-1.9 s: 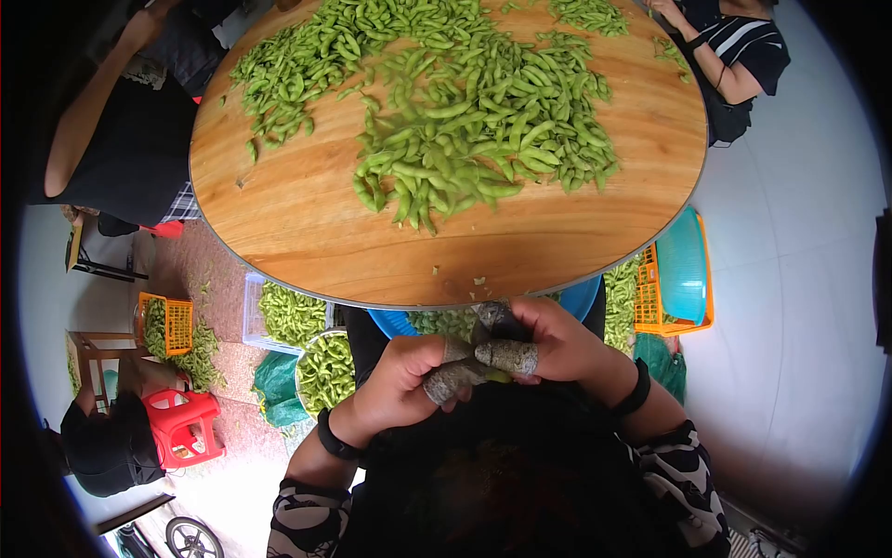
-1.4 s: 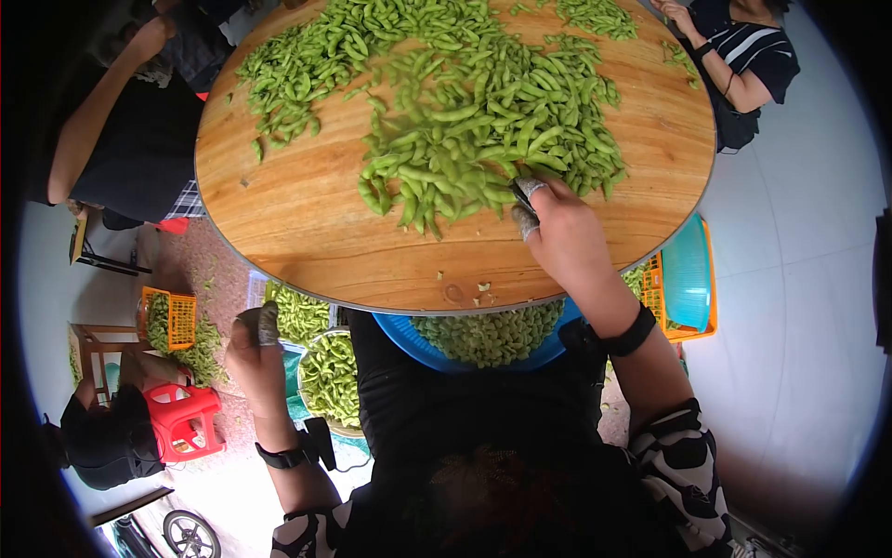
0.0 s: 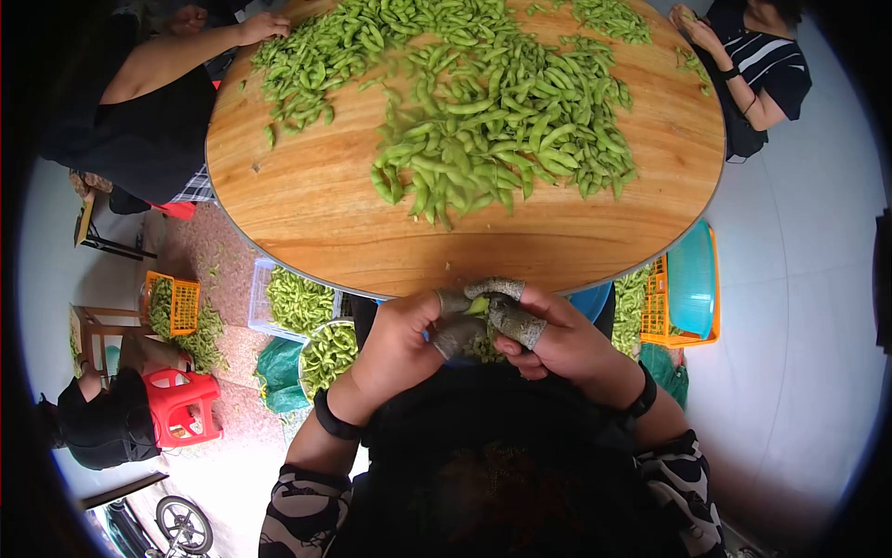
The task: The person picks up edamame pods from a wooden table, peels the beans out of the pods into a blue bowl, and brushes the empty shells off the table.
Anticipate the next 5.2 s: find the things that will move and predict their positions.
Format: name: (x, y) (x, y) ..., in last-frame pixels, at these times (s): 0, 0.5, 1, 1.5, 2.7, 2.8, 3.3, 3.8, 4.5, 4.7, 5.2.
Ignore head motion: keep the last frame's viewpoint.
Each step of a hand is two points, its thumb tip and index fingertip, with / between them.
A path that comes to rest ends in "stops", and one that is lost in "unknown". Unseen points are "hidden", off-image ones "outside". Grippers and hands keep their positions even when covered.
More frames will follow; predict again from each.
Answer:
green edamame pod: (477, 306) (474, 303) (486, 323) (484, 321) hidden hidden hidden hidden hidden hidden hidden
green edamame pod: hidden hidden hidden hidden hidden hidden (511, 229) (496, 274) (485, 302) (493, 301) (496, 299)
left hand: (469, 331)/(474, 321) (472, 328)/(477, 332) (474, 346)/(493, 351) (460, 349)/(485, 321) (308, 293)/(289, 257) (381, 291)/(377, 259) (513, 271)/(518, 267) (495, 308)/(500, 294) (462, 311)/(462, 304) (483, 331)/(479, 322) (479, 318)/(475, 307)
right hand: (504, 329)/(477, 308) (508, 337)/(483, 307) (494, 329)/(509, 308) (494, 339)/(503, 301) (544, 215)/(566, 206) (544, 220)/(565, 206) (531, 271)/(548, 236) (522, 314)/(506, 273) (507, 333)/(489, 311) (518, 327)/(499, 309) (522, 328)/(503, 313)

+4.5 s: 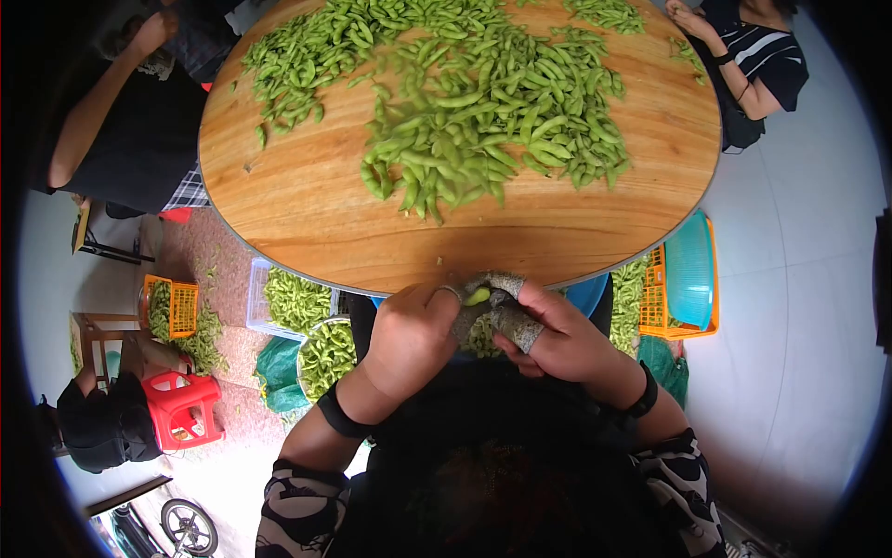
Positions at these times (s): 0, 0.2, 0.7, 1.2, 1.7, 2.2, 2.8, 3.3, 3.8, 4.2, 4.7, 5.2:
green edamame pod: (477, 297) (485, 296) (488, 293) (485, 298) (486, 316) (450, 325) (462, 346) (426, 297) hidden hidden hidden hidden
green edamame pod: hidden hidden hidden hidden hidden hidden hidden hidden hidden (473, 275) (474, 289) (469, 299)
left hand: (454, 306)/(454, 299) (475, 326)/(471, 318) (471, 313)/(467, 302) (471, 331)/(480, 339) (465, 347)/(480, 344) (421, 353)/(435, 345) (450, 363)/(456, 368) (391, 322)/(399, 327) (320, 286)/(306, 277) (467, 300)/(478, 292) (459, 318)/(468, 299) (456, 304)/(459, 296)
right hand: (499, 328)/(481, 305) (510, 322)/(490, 304) (514, 322)/(495, 308) (515, 330)/(495, 317) (496, 325)/(498, 282) (495, 342)/(494, 307) (466, 347)/(467, 339) (480, 327)/(482, 303) (507, 210)/(517, 195) (503, 291)/(492, 260) (505, 326)/(478, 279) (494, 312)/(470, 287)

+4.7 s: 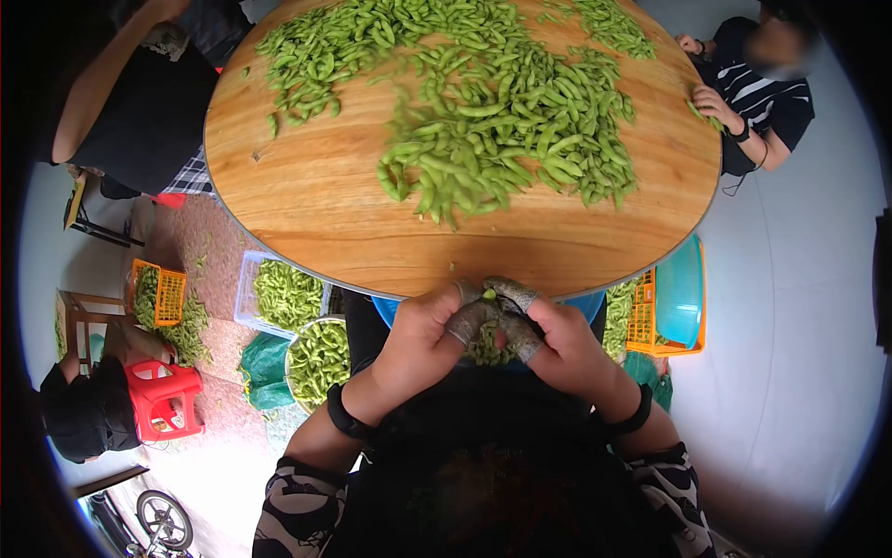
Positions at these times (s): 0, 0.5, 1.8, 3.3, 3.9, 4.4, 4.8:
green edamame pod: (489, 296) (482, 305) (495, 345) hidden hidden hidden hidden
green edamame pod: hidden hidden hidden (472, 265) (483, 293) (478, 289) (490, 325)
left hand: (471, 323)/(482, 305) (469, 310)/(473, 302) (487, 343)/(488, 356) (453, 308)/(477, 280) (456, 335)/(465, 312) (463, 325)/(461, 320) (469, 352)/(476, 347)
right hand: (517, 333)/(494, 286) (506, 319)/(484, 294) (500, 337)/(486, 321) (504, 309)/(489, 285) (508, 316)/(485, 309) (510, 323)/(486, 301) (493, 329)/(499, 283)

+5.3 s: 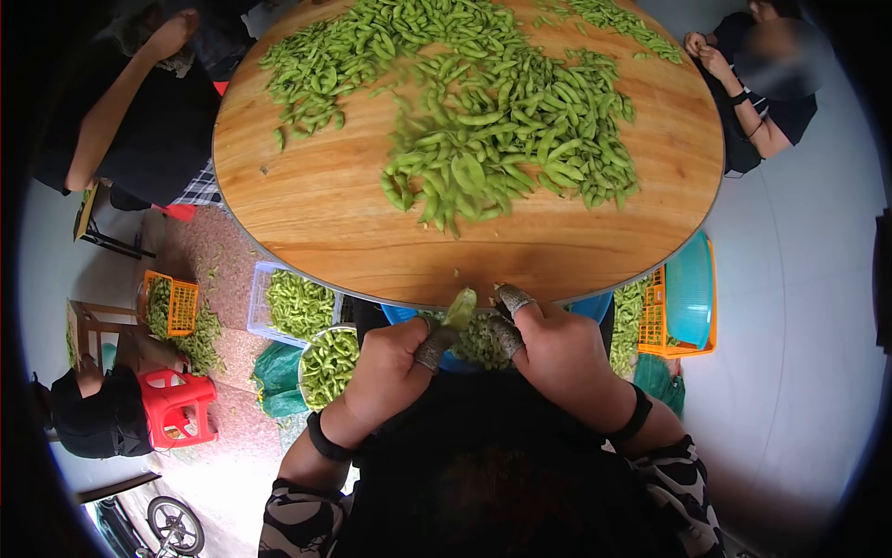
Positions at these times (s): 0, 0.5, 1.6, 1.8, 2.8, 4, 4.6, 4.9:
green edamame pod: (460, 310) (485, 350) hidden hidden hidden hidden hidden hidden
green edamame pod: hidden hidden (495, 267) (486, 270) (484, 300) (469, 329) hidden hidden
left hand: (433, 337)/(441, 340) (472, 373)/(479, 376) (468, 314)/(490, 294) (460, 317)/(480, 297) (472, 327)/(466, 309) (437, 357)/(448, 353) (289, 303)/(271, 280) (445, 301)/(451, 275)
right hand: (509, 339)/(512, 300) (498, 358)/(493, 345) (530, 301)/(522, 261) (516, 318)/(495, 284) (505, 336)/(487, 314) (489, 325)/(500, 303) (483, 218)/(501, 196) (506, 262)/(524, 231)

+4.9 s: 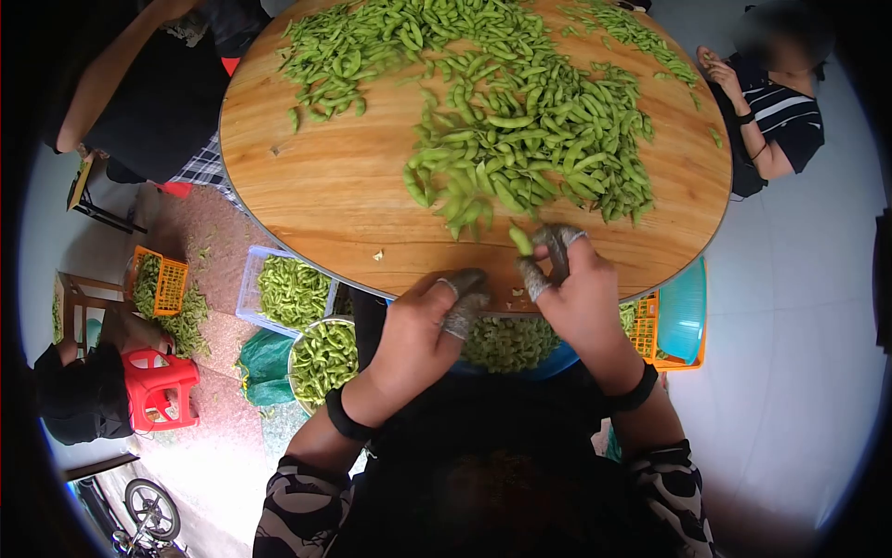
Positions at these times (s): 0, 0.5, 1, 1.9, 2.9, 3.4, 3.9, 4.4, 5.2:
green edamame pod: (521, 240) (503, 289) (506, 301) (511, 311) (510, 346) (512, 329) (506, 344) (523, 338) hidden
left hand: (468, 304)/(477, 278) (495, 320)/(509, 314) (503, 329)/(508, 320) (477, 327)/(476, 318) (490, 366)/(500, 359) (493, 366)/(500, 353) (499, 358)/(502, 361) (507, 355)/(510, 355) (362, 258)/(360, 247)
right hand: (530, 268)/(550, 239) (521, 333)/(514, 284) (526, 336)/(508, 302) (526, 337)/(510, 318) (521, 354)/(519, 322) (524, 340)/(518, 311) (526, 355)/(526, 339) (535, 338)/(527, 328) (543, 279)/(555, 259)

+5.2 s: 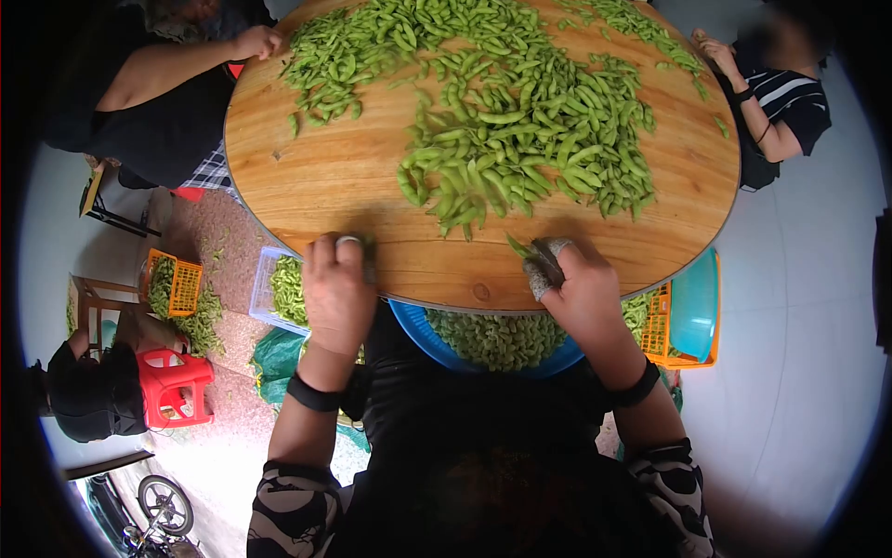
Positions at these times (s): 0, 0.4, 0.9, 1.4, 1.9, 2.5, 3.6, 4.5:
green edamame pod: (521, 248) (499, 298) (503, 305) (496, 320) (494, 318) (495, 343) (489, 334) hidden
left hand: (357, 258)/(354, 247) (322, 265)/(317, 226) (484, 334)/(497, 320) (476, 341)/(484, 329) (468, 323)/(469, 316) (483, 345)/(495, 361) (476, 345)/(477, 339) (343, 337)/(328, 318)
right hand: (537, 276)/(549, 255) (521, 316)/(522, 286) (526, 348)/(511, 300) (522, 342)/(492, 313) (516, 343)/(495, 316) (504, 327)/(490, 324) (497, 345)/(504, 316) (489, 238)/(487, 213)

